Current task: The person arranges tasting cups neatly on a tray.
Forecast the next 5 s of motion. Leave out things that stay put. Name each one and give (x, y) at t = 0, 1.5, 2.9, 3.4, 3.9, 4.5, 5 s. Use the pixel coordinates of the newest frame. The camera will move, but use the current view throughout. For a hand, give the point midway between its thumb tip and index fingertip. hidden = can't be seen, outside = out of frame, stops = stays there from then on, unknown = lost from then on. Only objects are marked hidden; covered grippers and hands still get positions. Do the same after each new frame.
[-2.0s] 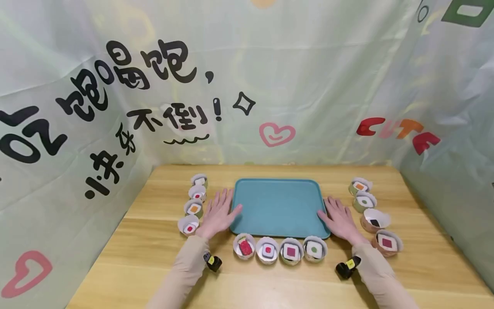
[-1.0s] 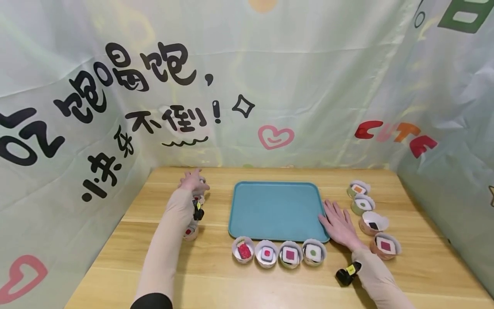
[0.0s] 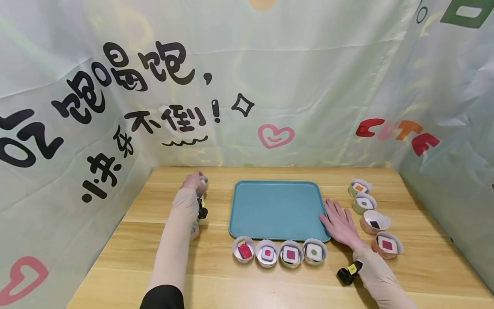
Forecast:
paper cup with pale-centered sushi: (203, 182) (217, 177) (244, 181) (247, 185) stops
left hand: (207, 184) (225, 177) (251, 183) (253, 187) stops

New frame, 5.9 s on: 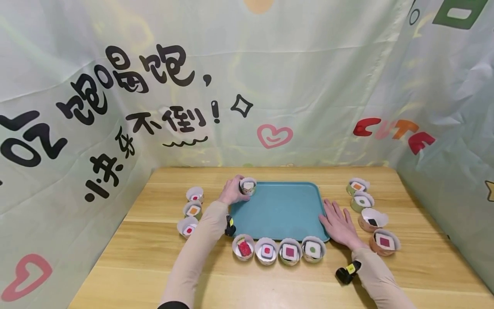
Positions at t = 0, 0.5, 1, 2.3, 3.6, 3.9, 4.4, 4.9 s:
paper cup with red-centered sushi: (195, 196) (195, 196) (195, 196) (195, 196) (199, 193) (198, 192) (197, 187) (198, 179)
left hand: (251, 188) (245, 186) (240, 183) (203, 187) (205, 197) (203, 196) (203, 190) (204, 178)

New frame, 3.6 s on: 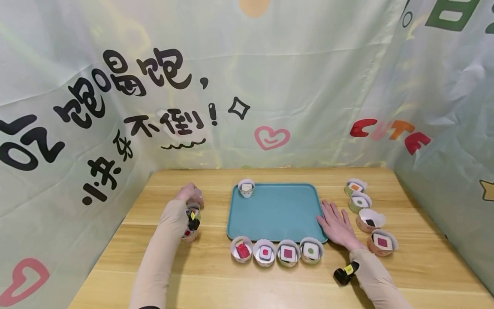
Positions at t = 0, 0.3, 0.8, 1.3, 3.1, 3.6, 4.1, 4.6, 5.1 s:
paper cup with red-centered sushi: (197, 195) (196, 194) (195, 189) (196, 181) (232, 174) (244, 173) (254, 174) (261, 176) (265, 180)
left hand: (203, 199) (201, 198) (201, 192) (202, 180) (243, 174) (254, 173) (263, 175) (270, 178) (274, 181)

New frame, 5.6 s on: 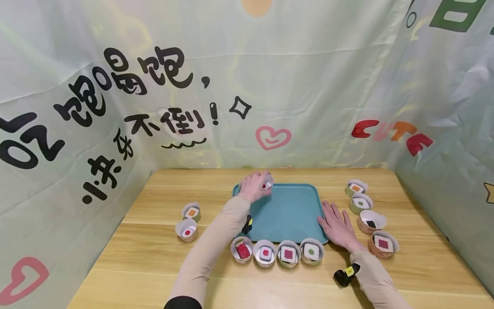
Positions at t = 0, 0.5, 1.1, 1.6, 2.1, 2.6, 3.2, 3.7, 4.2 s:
left hand: (275, 184) (275, 185) (271, 187) (271, 186) (270, 187) (267, 187) (264, 186) (262, 185) (257, 186)

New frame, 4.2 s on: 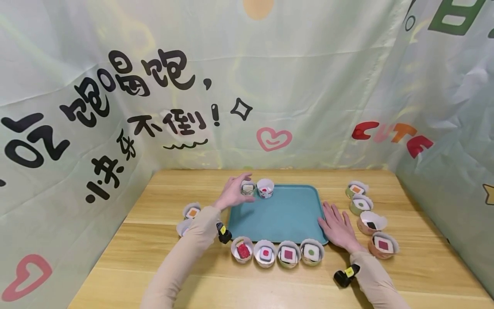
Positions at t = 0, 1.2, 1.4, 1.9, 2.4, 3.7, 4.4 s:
left hand: (258, 187) (219, 182) (213, 181) (207, 189) (205, 197) (204, 216) (204, 212)

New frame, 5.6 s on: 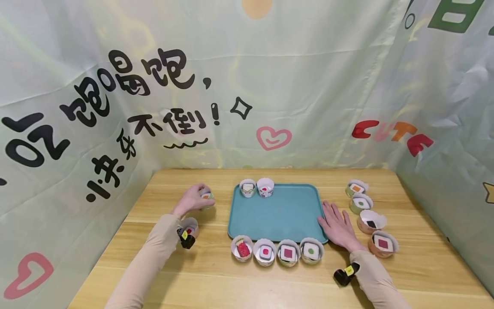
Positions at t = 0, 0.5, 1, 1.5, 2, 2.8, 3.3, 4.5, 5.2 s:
paper cup with orange-centered sushi: (207, 197) (215, 194) (225, 190) (237, 187) (249, 181) (271, 176) (281, 179) (286, 188) (286, 188)
left hand: (215, 198) (225, 193) (236, 190) (247, 188) (259, 182) (283, 178) (291, 181) (295, 189) (294, 187)

